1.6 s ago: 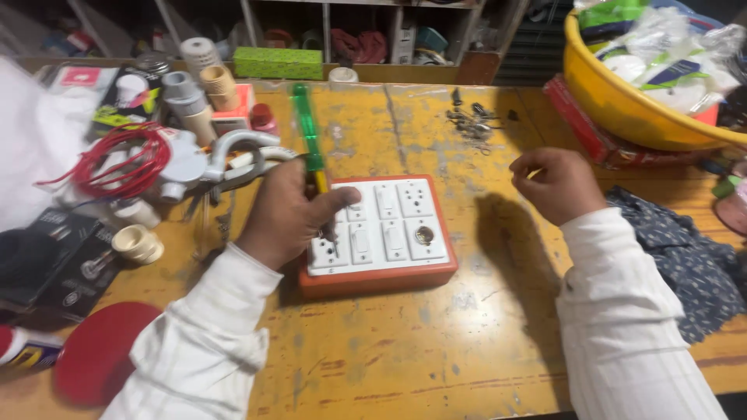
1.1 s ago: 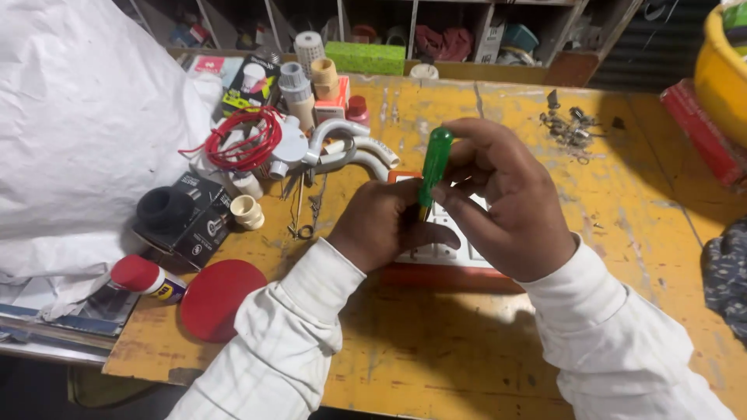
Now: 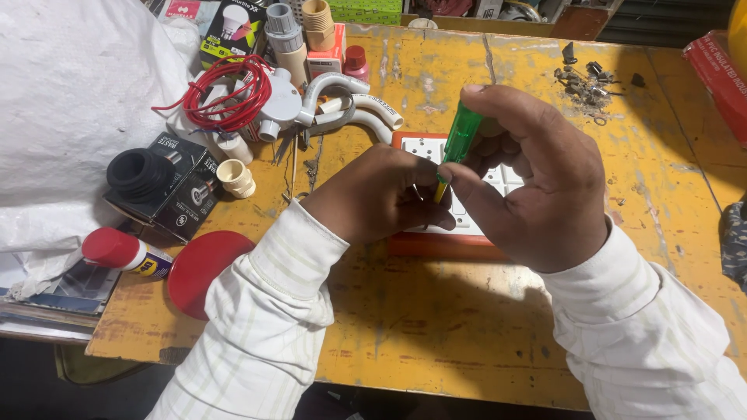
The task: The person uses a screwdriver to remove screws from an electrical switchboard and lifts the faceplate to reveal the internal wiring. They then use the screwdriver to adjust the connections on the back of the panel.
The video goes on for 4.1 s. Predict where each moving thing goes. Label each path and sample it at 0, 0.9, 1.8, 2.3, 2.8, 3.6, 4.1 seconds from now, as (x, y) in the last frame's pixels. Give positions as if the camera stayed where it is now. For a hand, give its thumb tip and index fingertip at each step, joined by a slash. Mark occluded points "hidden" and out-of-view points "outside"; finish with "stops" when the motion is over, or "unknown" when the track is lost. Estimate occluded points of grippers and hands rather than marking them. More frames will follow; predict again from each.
green-handled screwdriver: (448, 170) (454, 177) (479, 177) (464, 176) (465, 180) (459, 168) (451, 174)
left hand: (447, 222)/(441, 206) (439, 230)/(434, 221) (474, 210)/(466, 179) (442, 202)/(464, 189) (460, 214)/(444, 190) (468, 215)/(468, 187) (445, 214)/(447, 203)
right hand: (449, 167)/(476, 105) (462, 175)/(490, 115) (463, 163)/(492, 117) (496, 141)/(509, 111) (466, 156)/(503, 103) (459, 163)/(507, 98) (516, 138)/(536, 60)

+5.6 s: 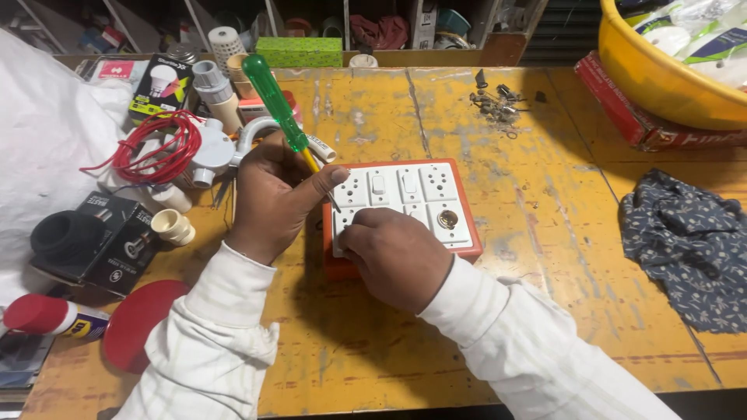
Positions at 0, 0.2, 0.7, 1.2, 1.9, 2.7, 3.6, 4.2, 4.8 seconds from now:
green-handled screwdriver: (299, 142) (287, 141) (287, 141) (290, 141) (302, 119) (418, 102) (342, 97) (338, 103) (341, 103)
left hand: (342, 173)/(318, 170) (333, 169)/(313, 164) (331, 170)/(314, 164) (330, 170)/(298, 176) (313, 151)/(322, 142) (415, 131)/(429, 128) (336, 146)/(342, 129) (339, 147)/(342, 135) (340, 146)/(343, 136)
right hand: (353, 255)/(345, 253) (356, 253)/(348, 246) (365, 251)/(346, 244) (349, 251)/(335, 237) (545, 187)/(545, 168) (447, 125)/(465, 60) (338, 84)/(341, 17) (328, 87)/(331, 31) (322, 95)/(337, 44)

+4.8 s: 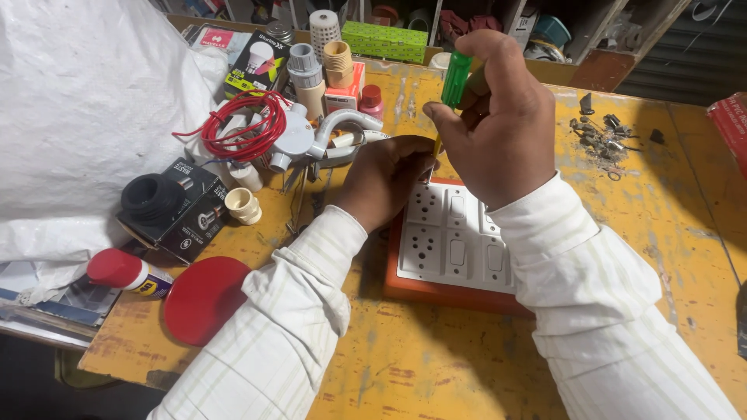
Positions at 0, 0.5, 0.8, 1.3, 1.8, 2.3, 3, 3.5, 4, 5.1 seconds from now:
left hand: (429, 160)/(434, 150) (431, 158)/(434, 149) (428, 157)/(429, 147) (428, 155)/(429, 149) (429, 156)/(432, 152) (428, 155)/(432, 152) (432, 152)/(445, 145) (430, 153)/(446, 143) stops
right hand: (430, 107)/(465, 56) (434, 99)/(472, 54) (435, 97)/(460, 52) (433, 97)/(467, 56) (438, 96)/(474, 55) (438, 99)/(474, 52) (452, 90)/(476, 53) (446, 83)/(474, 60) (445, 78)/(466, 51) (449, 75)/(472, 47)

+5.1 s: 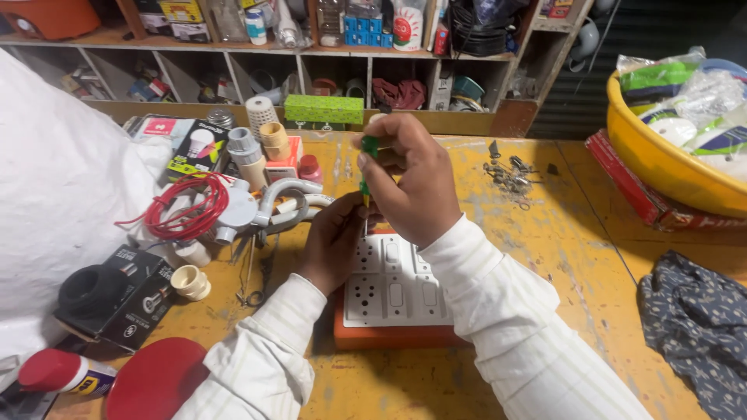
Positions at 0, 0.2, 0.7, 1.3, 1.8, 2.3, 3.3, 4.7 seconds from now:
green-handled screwdriver: (365, 189) (367, 187) (370, 189) (368, 191) (371, 187) (371, 180) (364, 193) (383, 193)
left hand: (361, 210)/(376, 201) (363, 212)/(378, 200) (373, 213)/(371, 208) (361, 209)/(369, 201) (368, 216)/(372, 214) (375, 218)/(367, 217) (370, 211)/(366, 210) (365, 237)/(361, 213)
right hand: (359, 159)/(373, 137) (355, 157)/(373, 140) (351, 163)/(370, 123) (361, 161)/(372, 136) (359, 161)/(370, 144) (347, 170)/(364, 143) (359, 170)/(358, 146) (398, 165)/(384, 129)

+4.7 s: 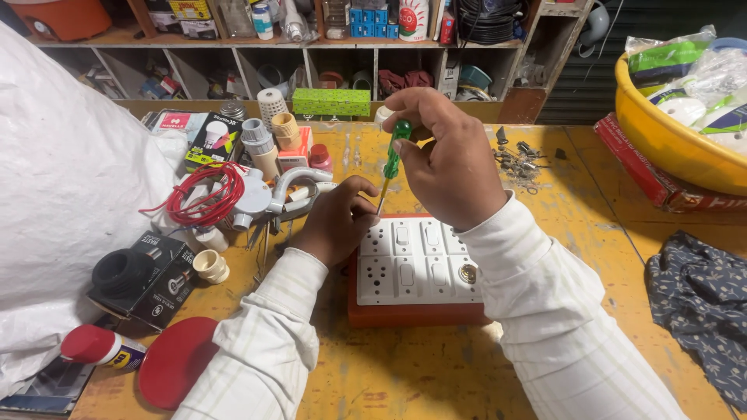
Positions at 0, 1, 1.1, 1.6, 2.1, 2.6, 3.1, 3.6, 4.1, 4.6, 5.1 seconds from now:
green-handled screwdriver: (391, 169) (533, 198) (528, 202) (501, 225) (578, 199) (570, 240) (529, 250) (502, 278) (524, 317) hidden hidden
white switchboard faceplate: (419, 261) (419, 261) (419, 261) (419, 261) (419, 261) (419, 261) (419, 261) (413, 262) (420, 258) (423, 252) (338, 157)
left hand: (374, 217)/(370, 193) (371, 209)/(379, 201) (370, 210)/(380, 199) (433, 197)/(425, 190) (438, 238)/(422, 217) (387, 312)/(395, 221) (375, 255)/(360, 212) (383, 262)/(375, 230) (403, 325)/(411, 230) (408, 310)/(412, 218) (314, 182)/(350, 157)
right hand: (405, 142)/(391, 106) (521, 186)/(515, 171) (519, 191)/(511, 176) (464, 229)/(472, 217) (547, 203)/(554, 199) (566, 250)/(562, 245) (500, 263)/(498, 241) (471, 286)/(464, 276) (474, 275)/(473, 270) (478, 261)/(475, 258) (455, 331)/(453, 292)

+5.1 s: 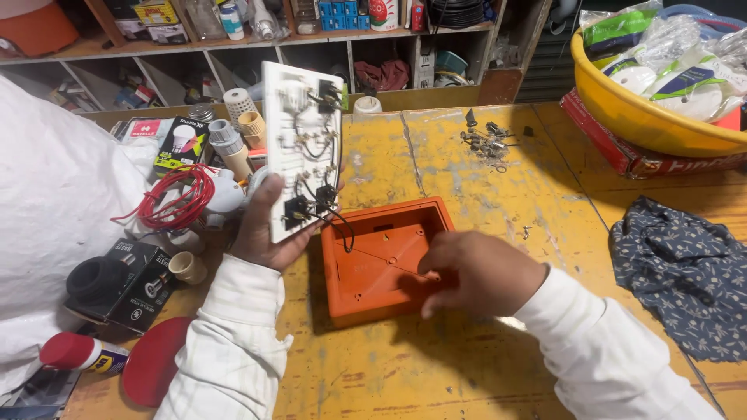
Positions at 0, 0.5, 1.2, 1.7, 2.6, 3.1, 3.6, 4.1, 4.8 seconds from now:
green-handled screwdriver: hidden hidden hidden (509, 193) (506, 252) (507, 248) (561, 216) (554, 128) (490, 188)
white switchboard faceplate: (303, 149) (255, 141) (326, 158) (384, 213) (402, 249) (397, 224) (393, 217) stops
orange switchboard box: (390, 261) (427, 204) (410, 143) (378, 148) stops
left hand: (277, 174)/(316, 148) (199, 177)/(284, 117) (245, 176)/(366, 151) (337, 198)/(405, 197) (335, 192)/(399, 223) (335, 207)/(359, 209) (338, 203)/(361, 198) (341, 202)/(362, 200) (336, 202)/(352, 198)
right hand: (430, 308)/(426, 270) (455, 237)/(450, 222) (429, 153)/(420, 130) (521, 161)/(528, 146) (455, 219)/(452, 221) (453, 211)/(455, 214) (546, 157)/(533, 158) (593, 127)/(574, 133) (473, 196)/(470, 187)

